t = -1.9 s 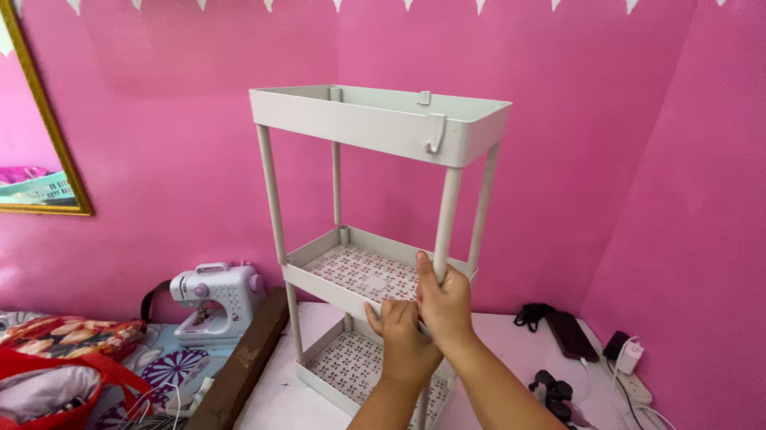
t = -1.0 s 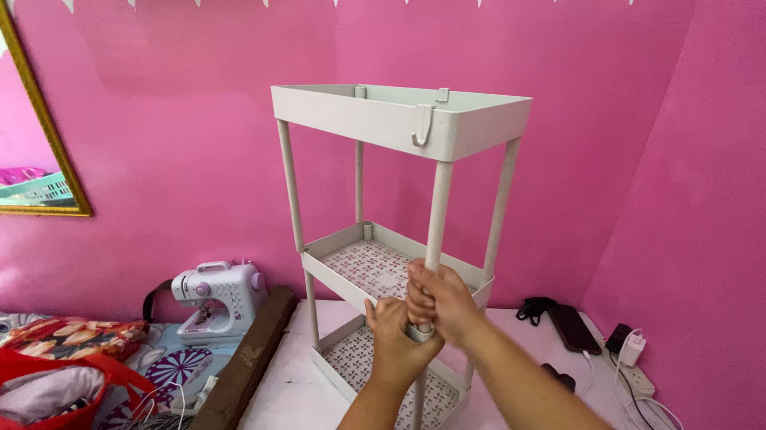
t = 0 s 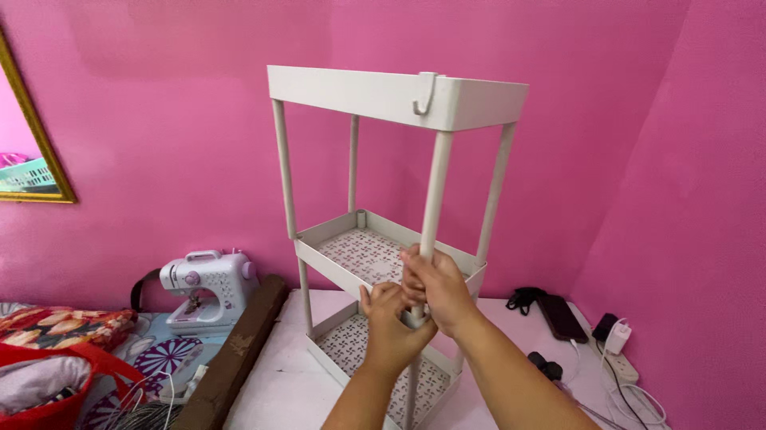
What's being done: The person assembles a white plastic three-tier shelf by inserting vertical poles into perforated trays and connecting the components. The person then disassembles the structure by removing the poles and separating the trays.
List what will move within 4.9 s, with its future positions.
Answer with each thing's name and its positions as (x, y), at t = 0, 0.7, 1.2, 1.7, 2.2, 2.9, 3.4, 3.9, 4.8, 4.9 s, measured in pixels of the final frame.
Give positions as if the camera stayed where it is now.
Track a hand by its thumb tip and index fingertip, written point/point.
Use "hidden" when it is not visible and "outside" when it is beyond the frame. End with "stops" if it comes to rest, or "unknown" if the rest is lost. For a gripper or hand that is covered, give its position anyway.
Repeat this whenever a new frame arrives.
white perforated tray with hooks and three poles: (397, 98) (371, 98) (353, 96) (329, 112) (333, 110) (340, 111) (325, 124) (348, 110) (345, 119) (352, 113)
white two-tier shelf section: (377, 260) (373, 263) (367, 260) (375, 258) (379, 256) (388, 249) (405, 252) (408, 249) (447, 256) (445, 257)
white plastic pole: (494, 193) (437, 203) (417, 211) (413, 208) (417, 209) (417, 207) (408, 209) (419, 208) stops
left hand: (435, 320)/(423, 309) (340, 300)/(300, 274) (415, 293)/(405, 294) (425, 301)/(405, 298) (420, 295)/(404, 296) (420, 286)/(404, 287) (424, 296)/(408, 291) (418, 284)/(405, 291) (433, 305)/(423, 294) (434, 306)/(422, 295)
right hand: (409, 251)/(411, 267) (426, 256)/(423, 256) (392, 231)/(396, 251) (394, 231)/(406, 254) (397, 228)/(406, 255) (399, 222)/(403, 249) (389, 234)/(405, 252) (404, 223)/(401, 249) (405, 231)/(422, 257) (403, 230)/(419, 257)

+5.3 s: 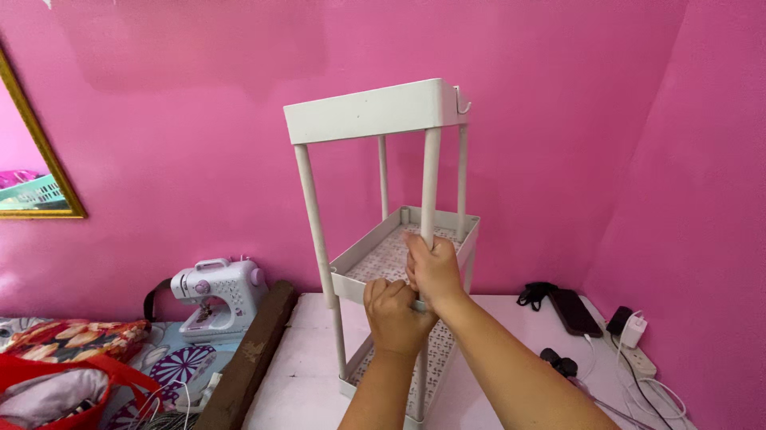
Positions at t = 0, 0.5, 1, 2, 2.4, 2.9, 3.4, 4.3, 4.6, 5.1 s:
white perforated tray with hooks and three poles: (373, 112) (374, 114) (352, 114) (355, 120) (359, 118) (346, 117) (341, 127) (341, 124) (339, 121) (331, 123)
white two-tier shelf section: (401, 257) (413, 254) (411, 252) (405, 254) (387, 256) (410, 256) (385, 248) (386, 252) (389, 251) (380, 255)
left hand: (434, 294)/(418, 299) (442, 309)/(428, 307) (442, 309)/(422, 306) (436, 296)/(421, 300) (448, 300)/(427, 299) (433, 309)/(419, 308) (437, 299)/(414, 297) (426, 297)/(414, 306) (437, 304)/(418, 303) (434, 302)/(415, 303)
right hand: (407, 235)/(421, 260) (413, 249)/(438, 265) (410, 236)/(417, 252) (413, 234)/(419, 261) (411, 238)/(427, 260) (402, 250)/(428, 263) (403, 237)/(417, 260) (402, 242)/(406, 271) (408, 245)/(410, 264) (426, 219)/(440, 197)

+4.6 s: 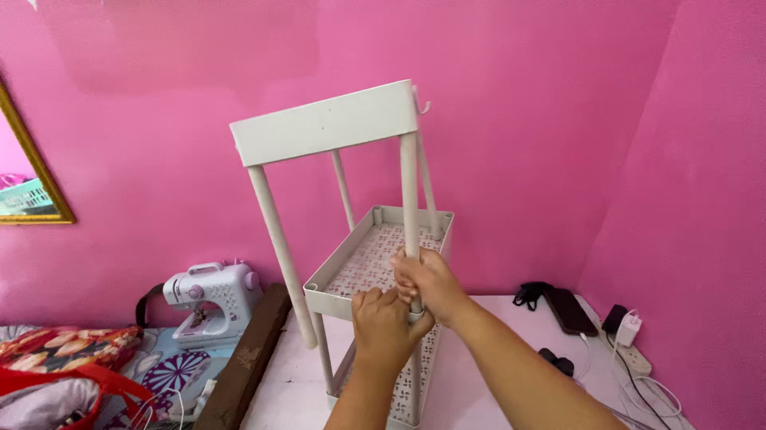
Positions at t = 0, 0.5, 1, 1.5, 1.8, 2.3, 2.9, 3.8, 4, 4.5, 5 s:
white perforated tray with hooks and three poles: (326, 124) (318, 125) (325, 133) (330, 128) (332, 128) (324, 121) (268, 113) (236, 136) (246, 176) (281, 255) (230, 289)
white two-tier shelf section: (379, 259) (370, 263) (372, 260) (380, 262) (381, 259) (374, 265) (374, 265) (374, 265) (385, 267) (400, 265) (397, 267)
white plastic pole: (410, 222) (406, 226) (406, 226) (406, 226) (406, 226) (400, 227) (407, 224) (436, 202) (453, 216) (483, 217) (484, 213)
left hand: (431, 311)/(411, 310) (428, 309)/(408, 311) (428, 310)/(408, 311) (426, 315)/(405, 309) (418, 315)/(388, 285) (279, 228)/(292, 247) (317, 261)/(323, 277) (262, 251)/(279, 265) (271, 273)/(280, 279) (267, 346)/(272, 366) (244, 373)/(255, 395)
right hand: (399, 251)/(402, 271) (418, 222)/(432, 198) (431, 199)/(434, 194) (434, 210)/(436, 203) (431, 198)/(443, 194) (386, 271)/(385, 274) (395, 260)/(396, 268) (425, 233)/(419, 253) (440, 244)/(438, 263) (467, 242)/(464, 264) (466, 240)/(463, 263)

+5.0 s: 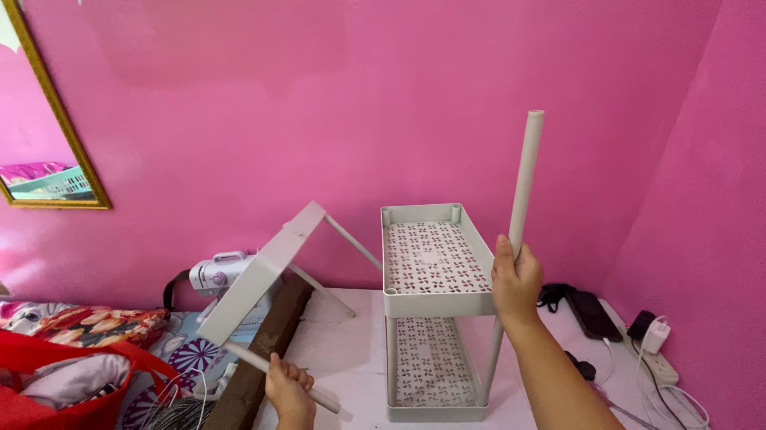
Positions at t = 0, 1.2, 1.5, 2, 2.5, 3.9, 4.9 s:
white perforated tray with hooks and three poles: (263, 272) (265, 298) stops
white plastic pole: (519, 210) (509, 214) (509, 211) (523, 213) (526, 192) hidden hidden
left hand: (272, 354)/(282, 376) (383, 310)/(337, 290) (498, 302)/(460, 293) (507, 307)/(467, 305) (507, 307)/(467, 302) (483, 389)/(467, 358) (446, 333)/(435, 305)
right hand: (502, 237)/(497, 259) (486, 234)/(489, 227) (476, 223)/(487, 229) (491, 215)/(507, 235) (510, 199)/(503, 221) (479, 328)/(482, 311) (450, 340)/(449, 342)

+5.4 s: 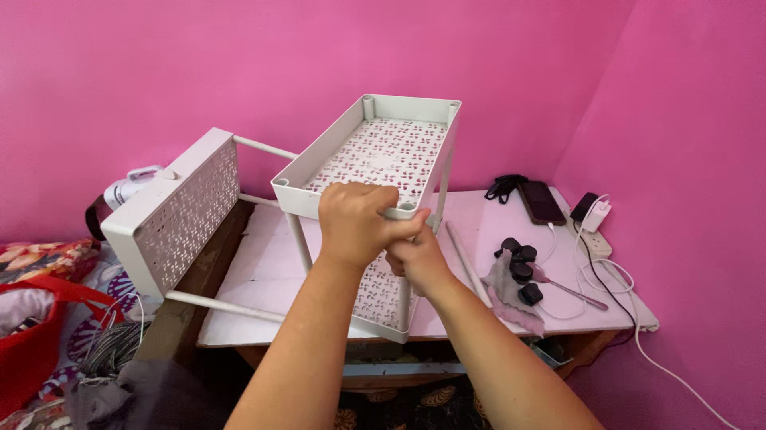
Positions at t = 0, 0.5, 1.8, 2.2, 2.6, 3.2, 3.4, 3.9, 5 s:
white two-tier shelf section: (377, 161) (343, 161) (365, 158) (370, 166) (372, 162) (365, 163) (366, 164) (370, 161) (379, 160)
left hand: (426, 212)/(387, 212) (418, 186)/(385, 200) (265, 182)/(269, 175) (405, 220)/(398, 194) (432, 214)/(393, 214) (429, 205)/(386, 213) (424, 208)/(379, 213) (426, 201)/(385, 209) (394, 203)/(358, 194)
right hand: (387, 241)/(388, 232) (396, 245)/(411, 254) (469, 196)/(452, 192) (423, 253)/(421, 249) (388, 255)/(393, 244) (386, 235)/(386, 237) (384, 253)/(396, 252) (385, 226)/(383, 237) (467, 198)/(468, 191)

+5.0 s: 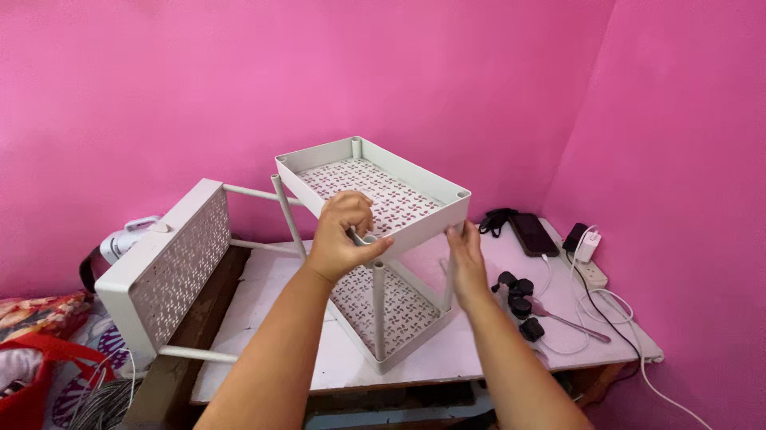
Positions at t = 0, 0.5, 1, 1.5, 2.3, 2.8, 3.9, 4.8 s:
white two-tier shelf section: (371, 198) (362, 191) (383, 200) (381, 202) (363, 198) (376, 199) (379, 189) (368, 214)
left hand: (386, 241)/(351, 234) (372, 246)/(374, 221) (407, 268)/(382, 255) (422, 261)/(389, 256) (379, 258)/(353, 244) (352, 258)/(328, 253) (298, 225)/(282, 195) (432, 278)/(398, 258)
right hand: (457, 231)/(458, 224) (415, 243)/(399, 251) (419, 270)/(405, 288) (406, 266)/(395, 269) (367, 272)/(361, 256) (448, 319)/(441, 304) (483, 205)/(468, 208) (427, 294)/(431, 293)

